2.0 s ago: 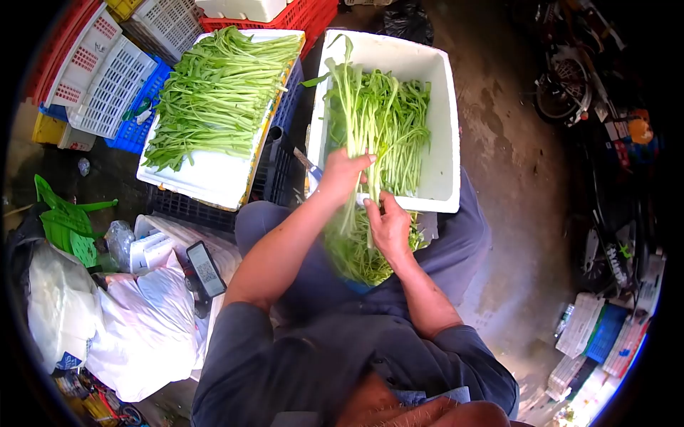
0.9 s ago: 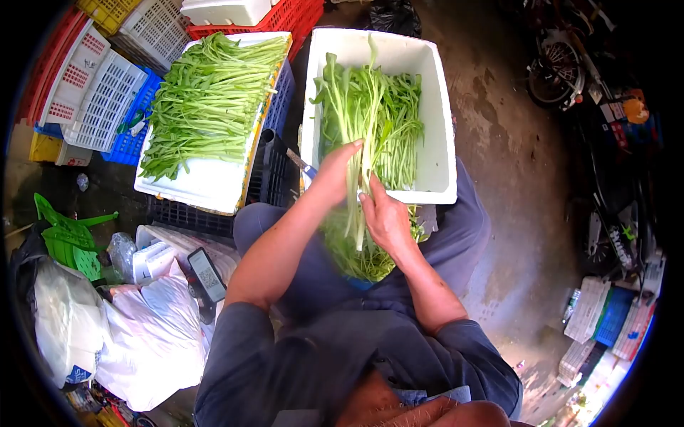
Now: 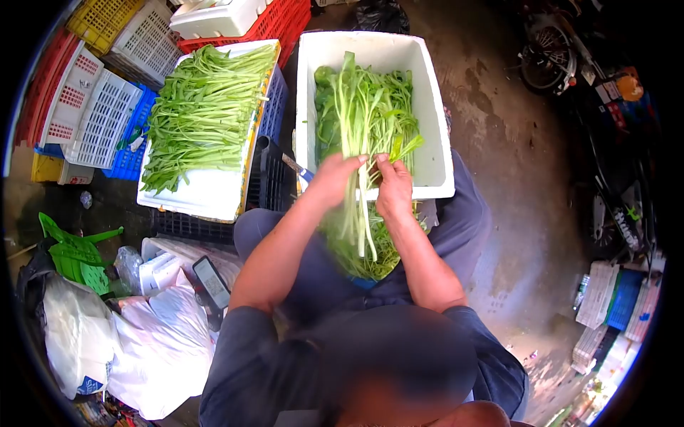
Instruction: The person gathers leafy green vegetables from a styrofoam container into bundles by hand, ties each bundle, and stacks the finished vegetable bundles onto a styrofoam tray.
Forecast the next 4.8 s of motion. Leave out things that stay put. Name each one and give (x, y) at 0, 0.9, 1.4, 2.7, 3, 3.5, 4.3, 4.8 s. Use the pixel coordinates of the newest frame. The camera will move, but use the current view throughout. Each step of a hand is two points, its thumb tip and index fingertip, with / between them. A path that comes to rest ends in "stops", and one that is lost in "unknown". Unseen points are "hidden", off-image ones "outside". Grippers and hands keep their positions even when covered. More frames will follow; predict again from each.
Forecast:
bunch of leafy green stalks: (354, 139) (322, 126) (317, 122) (311, 119) (335, 129) (356, 144) (335, 137) (326, 139)
left hand: (362, 161)/(364, 157) (329, 136)/(338, 133) (312, 133)/(329, 131) (336, 132)/(331, 128) (361, 154)/(355, 147) (369, 170)/(365, 158) (352, 153)/(349, 146) (343, 145)/(339, 137)
right hand: (381, 156)/(375, 161) (381, 240)/(382, 228) (387, 182)/(385, 177) (375, 161)/(380, 166) (368, 197)/(375, 196) (380, 159)/(374, 158) (365, 208)/(372, 214) (380, 221)/(387, 195)

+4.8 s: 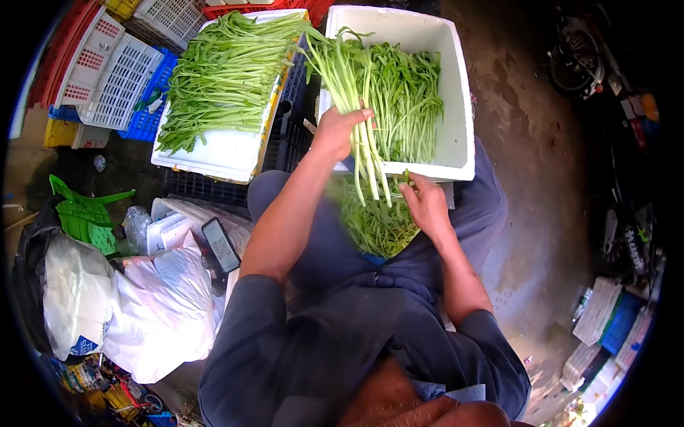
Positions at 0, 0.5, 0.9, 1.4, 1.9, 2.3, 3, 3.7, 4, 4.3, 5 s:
bunch of leafy green stalks: (351, 105) (359, 111) (353, 107) (359, 108) (350, 105) (329, 98) (306, 87) (315, 83) (357, 95) (361, 101) (369, 110)
single green stalk: hidden hidden hidden hidden hidden hidden (407, 122) (413, 108) (406, 117) (384, 114) hidden
left hand: (368, 112)/(364, 104) (375, 119)/(376, 112) (368, 114)/(368, 109) (373, 118)/(375, 113) (370, 118)/(368, 107) (343, 99)/(341, 97) (316, 81)/(316, 76) (336, 86)/(333, 86) (381, 116)/(379, 111) (383, 128)/(383, 117) (381, 140)/(384, 127)
right hand: (398, 194)/(408, 168) (382, 163)/(383, 163) (391, 172)/(390, 175) (389, 151)/(390, 156) (369, 153)/(375, 149) (385, 197)/(389, 193) (396, 136)/(400, 138) (413, 121)/(415, 126) (399, 161)/(404, 161) (388, 171)/(400, 156) (382, 153)/(392, 129)

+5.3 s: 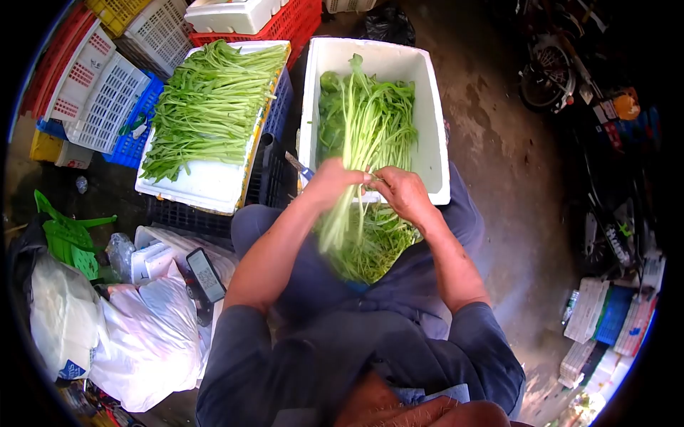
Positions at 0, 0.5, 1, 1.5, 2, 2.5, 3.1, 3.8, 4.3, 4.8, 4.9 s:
bunch of leafy green stalks: (354, 149) (327, 138) (347, 147) (327, 133) (290, 123) (291, 120) (273, 124) (278, 119) (303, 119) (331, 134) (331, 133)
thin green stem: hidden hidden hidden hidden (366, 171) (376, 161) (373, 235) (368, 232) (368, 232) hidden hidden
single green stalk: hidden hidden hidden hidden hidden hidden hidden (364, 153) (384, 143) (357, 158) (357, 159)
left hand: (366, 176)/(368, 171) (342, 145)/(341, 140) (361, 163)/(361, 157) (338, 150)/(341, 146) (304, 122)/(305, 119) (306, 119)/(308, 118) (287, 115)/(286, 116) (297, 115)/(295, 115) (325, 128)/(323, 127) (353, 153)/(350, 147) (353, 154)/(351, 147)
right hand: (376, 185)/(377, 177) (374, 243)/(376, 237) (375, 144)/(371, 146) (388, 132)/(386, 134) (362, 164)/(364, 167) (375, 147)/(376, 153) (397, 247)/(397, 241) (358, 180)/(365, 183) (379, 177)/(381, 184) (354, 226)/(358, 226) (354, 228)/(358, 225)

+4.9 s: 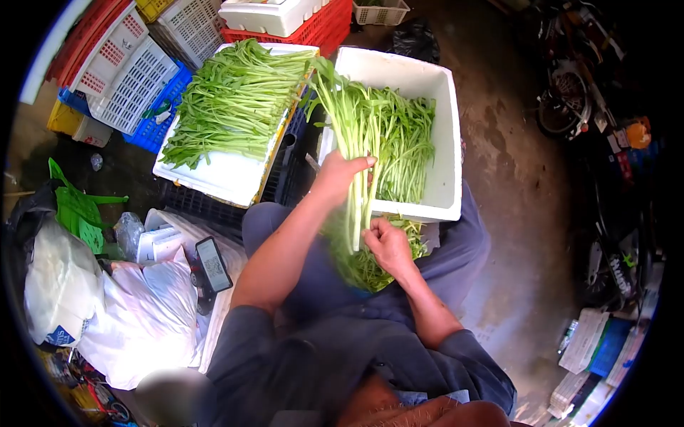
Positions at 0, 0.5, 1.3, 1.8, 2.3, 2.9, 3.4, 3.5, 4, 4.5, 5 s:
bunch of leafy green stalks: (354, 139) (372, 151) (314, 128) (313, 127) (331, 137) (310, 128) (307, 118) (306, 118) (354, 129) (361, 139) (371, 153)
single green stalk: hidden hidden hidden hidden hidden hidden (388, 142) (391, 137) (411, 142) (379, 160) (383, 174)
left hand: (373, 160)/(371, 154) (384, 176)/(384, 162) (326, 125)/(327, 121) (324, 122)/(323, 118) (346, 136)/(343, 129) (318, 118)/(319, 110) (322, 119)/(319, 113) (323, 120)/(321, 112) (375, 150)/(371, 143) (374, 162)/(373, 155) (384, 171)/(385, 158)
right hand: (366, 232)/(370, 230) (393, 170)/(389, 174) (385, 255)/(390, 241) (363, 259)/(363, 252) (361, 193)/(358, 184) (392, 167)/(389, 170) (382, 163)/(387, 168) (388, 156)/(389, 163) (397, 201)/(402, 201) (373, 223)/(380, 213) (395, 157)/(391, 160)

